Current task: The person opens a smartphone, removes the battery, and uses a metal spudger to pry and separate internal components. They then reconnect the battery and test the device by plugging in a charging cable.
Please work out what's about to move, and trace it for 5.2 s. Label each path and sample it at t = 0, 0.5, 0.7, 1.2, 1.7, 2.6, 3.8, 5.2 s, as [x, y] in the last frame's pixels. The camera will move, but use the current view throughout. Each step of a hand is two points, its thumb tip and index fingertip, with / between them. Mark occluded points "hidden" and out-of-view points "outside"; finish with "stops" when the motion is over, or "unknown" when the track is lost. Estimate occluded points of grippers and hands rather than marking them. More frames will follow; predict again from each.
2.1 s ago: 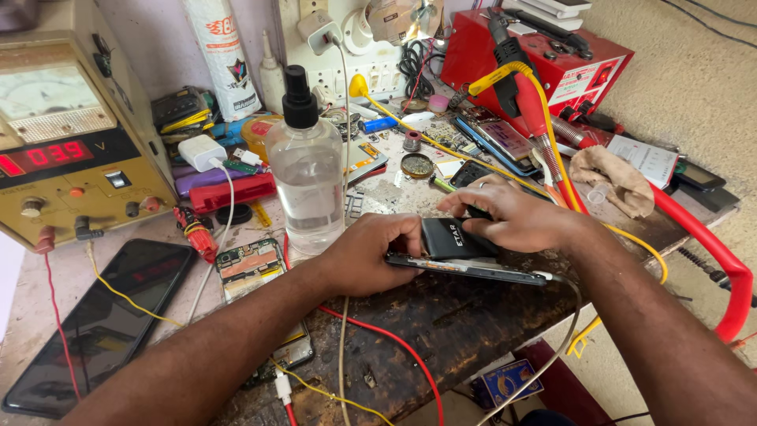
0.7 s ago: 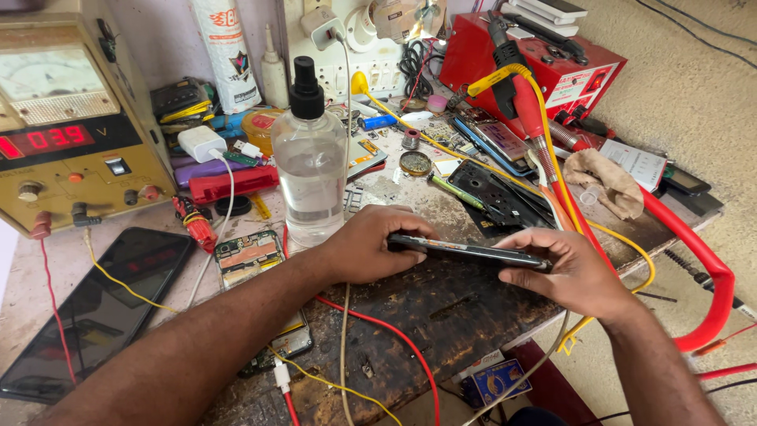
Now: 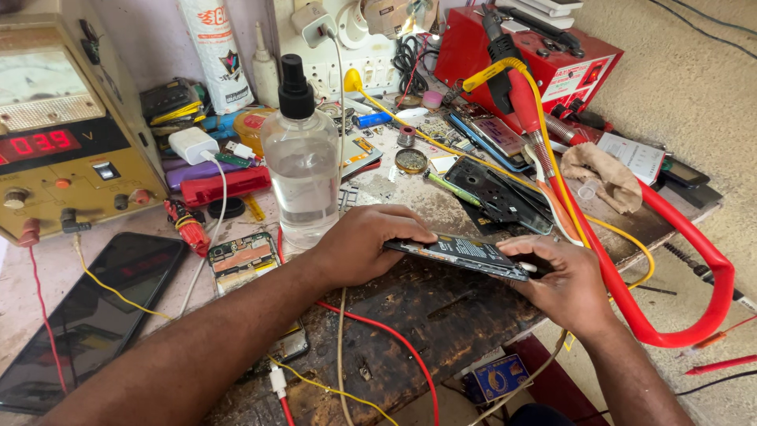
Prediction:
black smartphone with open back: [461, 257] [461, 259] [461, 255] [462, 239] stops
left hand: [399, 256]/[432, 238] [398, 261]/[425, 244] [410, 256]/[430, 239] [418, 251]/[420, 231] [418, 249]/[417, 224] stops
right hand: [509, 277]/[507, 248] [507, 284]/[497, 253] [501, 278]/[495, 251] [498, 265]/[492, 246] [501, 263]/[500, 244] stops

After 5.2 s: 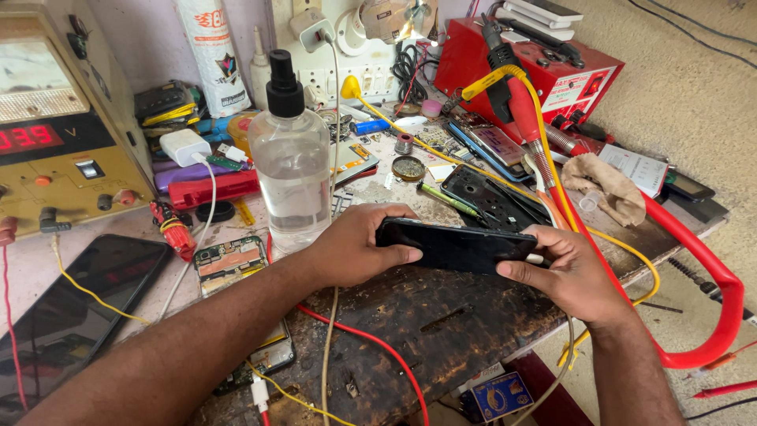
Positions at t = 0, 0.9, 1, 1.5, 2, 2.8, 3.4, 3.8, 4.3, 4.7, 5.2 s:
black smartphone with open back: [457, 246] [455, 247] [456, 247] [457, 248] [457, 248] [456, 249] [457, 250] [458, 250] [460, 251] [466, 261] [468, 267]
left hand: [415, 258]/[415, 228] [413, 261]/[414, 227] [414, 260]/[416, 230] [415, 260]/[417, 232] [414, 260]/[416, 232] [416, 260]/[420, 233] [416, 260]/[418, 234] [418, 260]/[419, 236] [415, 266]/[419, 233] [412, 271]/[431, 233] [402, 276]/[440, 209]
right hand: [502, 273]/[502, 257] [503, 275]/[503, 260] [504, 275]/[503, 259] [505, 276]/[504, 260] [504, 275]/[504, 262] [504, 275]/[501, 258] [504, 275]/[505, 260] [505, 276]/[507, 263] [507, 278]/[508, 265] [508, 286]/[511, 267] [513, 287]/[518, 263]

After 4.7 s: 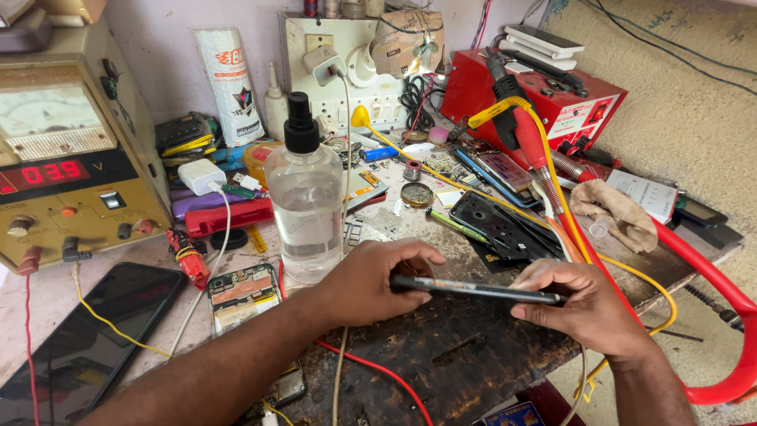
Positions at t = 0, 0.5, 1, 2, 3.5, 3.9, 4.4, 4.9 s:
left hand: [422, 301]/[440, 262] [412, 305]/[449, 239] [415, 309]/[456, 243] [411, 306]/[436, 284] [423, 313]/[435, 283] [430, 315]/[440, 288] [433, 296]/[434, 275] [426, 293]/[425, 274]
right hand: [519, 315]/[521, 295] [524, 316]/[528, 292] [524, 314]/[529, 293] [525, 308]/[539, 282] [526, 307]/[546, 289] [526, 307]/[546, 288] [522, 303]/[536, 289] [513, 310]/[514, 291]

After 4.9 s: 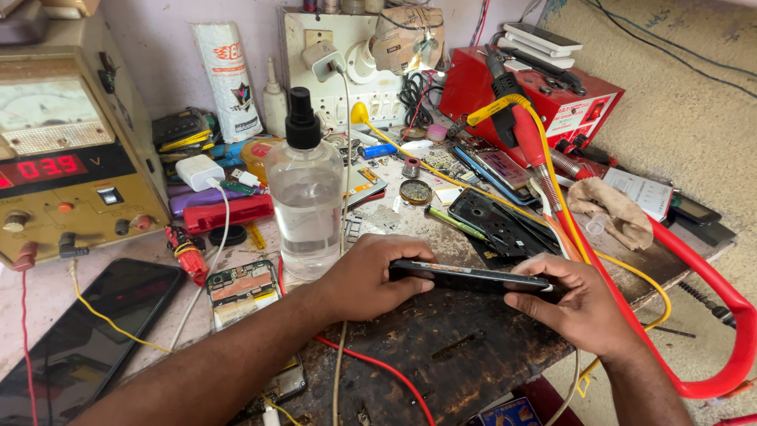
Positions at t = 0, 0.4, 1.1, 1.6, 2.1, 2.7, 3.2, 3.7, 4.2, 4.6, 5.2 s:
right hand: [512, 305]/[513, 286] [556, 234]/[520, 250] [570, 339]/[554, 325] [470, 259]/[464, 258] [472, 260]/[466, 262] [475, 255]/[470, 259] stops

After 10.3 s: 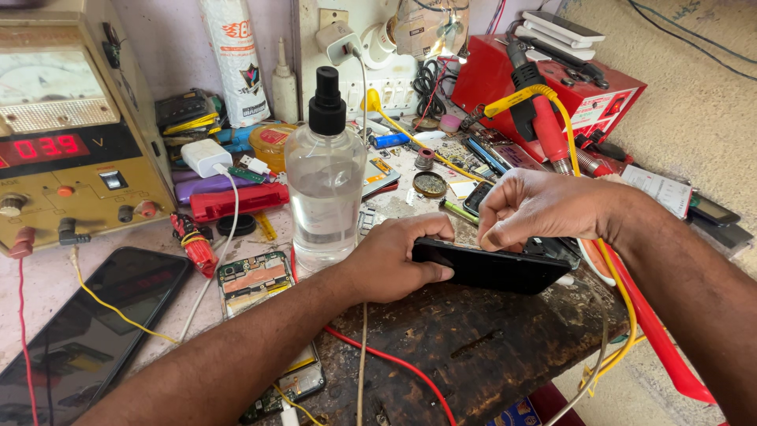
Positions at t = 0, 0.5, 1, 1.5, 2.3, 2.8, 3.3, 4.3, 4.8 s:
metal tweezers (spudger): hidden hidden hidden [595, 154] [567, 189] [555, 187] stops
right hand: [492, 246]/[491, 252] [490, 244]/[487, 251] [543, 218]/[546, 207] [581, 166]/[579, 150] [521, 222]/[540, 188] [514, 221]/[530, 185] [513, 219]/[530, 184] [508, 223]/[528, 186] [505, 222]/[525, 184]

